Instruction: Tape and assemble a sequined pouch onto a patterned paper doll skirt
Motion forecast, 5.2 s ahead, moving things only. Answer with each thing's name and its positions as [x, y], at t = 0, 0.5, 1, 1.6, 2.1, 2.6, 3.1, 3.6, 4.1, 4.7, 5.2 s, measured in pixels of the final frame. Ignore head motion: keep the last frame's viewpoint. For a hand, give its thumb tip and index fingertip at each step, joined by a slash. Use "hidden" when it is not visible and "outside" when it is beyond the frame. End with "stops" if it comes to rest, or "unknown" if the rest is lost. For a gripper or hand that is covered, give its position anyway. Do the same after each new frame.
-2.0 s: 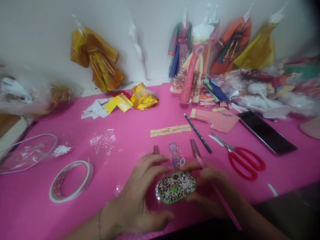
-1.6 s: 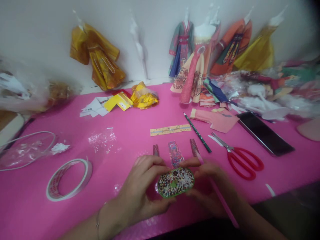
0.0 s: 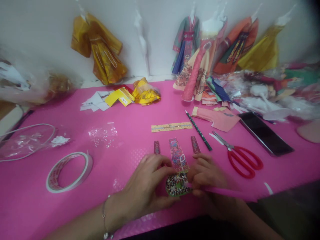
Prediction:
green oval tray of sequins: [180, 184] [180, 184] [169, 162] [163, 156] [162, 154] [163, 154] [163, 154] [163, 155] [163, 155] [159, 150] [159, 149]
pink picker pen: [222, 192] [222, 192] [226, 162] [212, 160] [210, 163] [208, 164] [207, 164] [207, 164] [208, 162] [208, 169] [191, 187]
left hand: [176, 195]/[179, 173] [176, 195]/[179, 172] [167, 171]/[166, 157] [161, 165]/[160, 152] [161, 163]/[159, 151] [161, 163]/[159, 151] [162, 164]/[159, 151] [162, 164]/[159, 151] [161, 164]/[159, 151] [158, 159]/[155, 148] [158, 158]/[154, 148]
right hand: [190, 187]/[194, 193] [191, 187]/[194, 193] [207, 165]/[205, 170] [194, 166]/[194, 170] [194, 167]/[195, 172] [192, 168]/[193, 174] [192, 168]/[192, 174] [191, 168]/[191, 174] [193, 166]/[193, 170] [191, 169]/[189, 169] [181, 176]/[170, 175]

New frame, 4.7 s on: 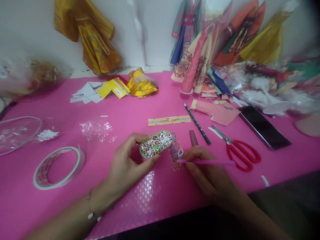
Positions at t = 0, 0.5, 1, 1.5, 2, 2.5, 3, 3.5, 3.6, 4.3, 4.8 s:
pink picker pen: [206, 163] [189, 182] [195, 190] [206, 180] [211, 157] [211, 155] [211, 144] [210, 144] [210, 144] [204, 155] [202, 155]
right hand: [188, 163]/[187, 164] [178, 170]/[167, 170] [179, 174]/[170, 177] [183, 170]/[176, 171] [186, 159]/[190, 155] [195, 154]/[195, 152] [198, 147]/[195, 152] [197, 147]/[194, 152] [197, 148]/[193, 151] [190, 160]/[188, 164] [188, 161]/[186, 166]

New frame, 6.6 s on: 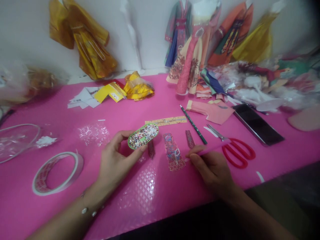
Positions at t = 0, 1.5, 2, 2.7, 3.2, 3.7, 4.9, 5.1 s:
green oval tray of sequins: [143, 136] [170, 171] [170, 170] [170, 170] [170, 170] [170, 169] [158, 149] [158, 149]
pink picker pen: [208, 150] [213, 174] [213, 173] [205, 180] [204, 180] [213, 172] [195, 151] [195, 152]
left hand: [144, 144]/[139, 136] [168, 183]/[168, 162] [169, 180]/[168, 161] [169, 181]/[169, 161] [168, 182]/[168, 161] [169, 181]/[168, 162] [157, 157]/[153, 146] [156, 157]/[153, 146]
right hand: [192, 155]/[189, 160] [185, 171]/[179, 172] [184, 171]/[178, 171] [181, 178]/[175, 181] [180, 179]/[173, 182] [184, 174]/[178, 173] [183, 159]/[183, 162] [183, 160]/[183, 163]

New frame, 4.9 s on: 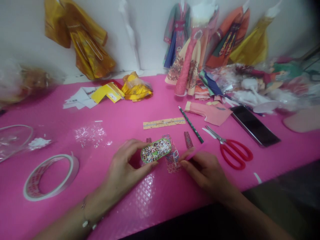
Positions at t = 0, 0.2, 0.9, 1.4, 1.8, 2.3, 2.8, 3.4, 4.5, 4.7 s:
green oval tray of sequins: [156, 151] [156, 151] [157, 151] [157, 152] [158, 154] [167, 170] [168, 176] [169, 177] stops
pink picker pen: [194, 153] [194, 154] [193, 154] [193, 154] [204, 150] [227, 168] [222, 178] [216, 204] [208, 206] [224, 195]
left hand: [155, 159]/[151, 148] [154, 159]/[151, 148] [156, 161]/[152, 149] [155, 160]/[152, 149] [156, 162]/[153, 150] [163, 183]/[165, 162] [167, 191]/[166, 167] [167, 193]/[166, 168] stops
right hand: [182, 161]/[182, 165] [182, 163]/[181, 166] [181, 163]/[181, 166] [181, 162]/[181, 166] [189, 157]/[186, 158] [195, 172]/[190, 171] [188, 179]/[182, 180] [187, 186]/[179, 192] [184, 189]/[174, 195] [194, 178]/[184, 181]

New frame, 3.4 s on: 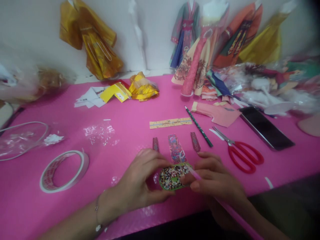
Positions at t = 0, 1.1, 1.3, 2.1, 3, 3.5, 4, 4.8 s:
green oval tray of sequins: [176, 177] [176, 179] [177, 178] [177, 178] [177, 178] [167, 155] [162, 150] [163, 152]
pink picker pen: [226, 207] [217, 208] [236, 198] [226, 188] [226, 186] [236, 166] [211, 155] [203, 157]
left hand: [174, 192]/[174, 168] [174, 192]/[174, 170] [175, 193]/[175, 169] [175, 193]/[174, 170] [176, 194]/[176, 170] [164, 164]/[161, 152] [162, 159]/[158, 149] [162, 161]/[157, 149]
right hand: [194, 186]/[187, 192] [192, 189]/[182, 195] [203, 178]/[193, 181] [191, 182]/[184, 185] [193, 181]/[184, 185] [205, 166]/[198, 167] [194, 160]/[189, 162] [190, 162]/[187, 166]

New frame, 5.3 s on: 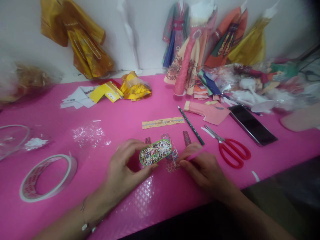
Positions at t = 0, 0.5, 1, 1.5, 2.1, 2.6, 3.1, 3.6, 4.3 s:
green oval tray of sequins: [155, 153] [156, 153] [156, 153] [156, 153] [170, 188] [171, 195] [171, 196] [169, 185] [168, 186]
pink picker pen: [195, 155] [195, 155] [195, 154] [194, 167] [192, 167] [192, 167] [201, 164] [234, 168] [217, 188]
left hand: [154, 160]/[150, 149] [154, 161]/[151, 150] [154, 162]/[151, 150] [154, 161]/[151, 150] [164, 206]/[173, 178] [165, 211]/[180, 179] [165, 210]/[178, 184] [165, 205]/[170, 175] [166, 204]/[167, 176]
right hand: [182, 161]/[179, 165] [181, 162]/[177, 165] [182, 161]/[179, 165] [181, 161]/[178, 161] [178, 164]/[179, 162] [179, 165]/[179, 162] [186, 156]/[184, 156] [201, 168]/[195, 161] [185, 184]/[178, 190]

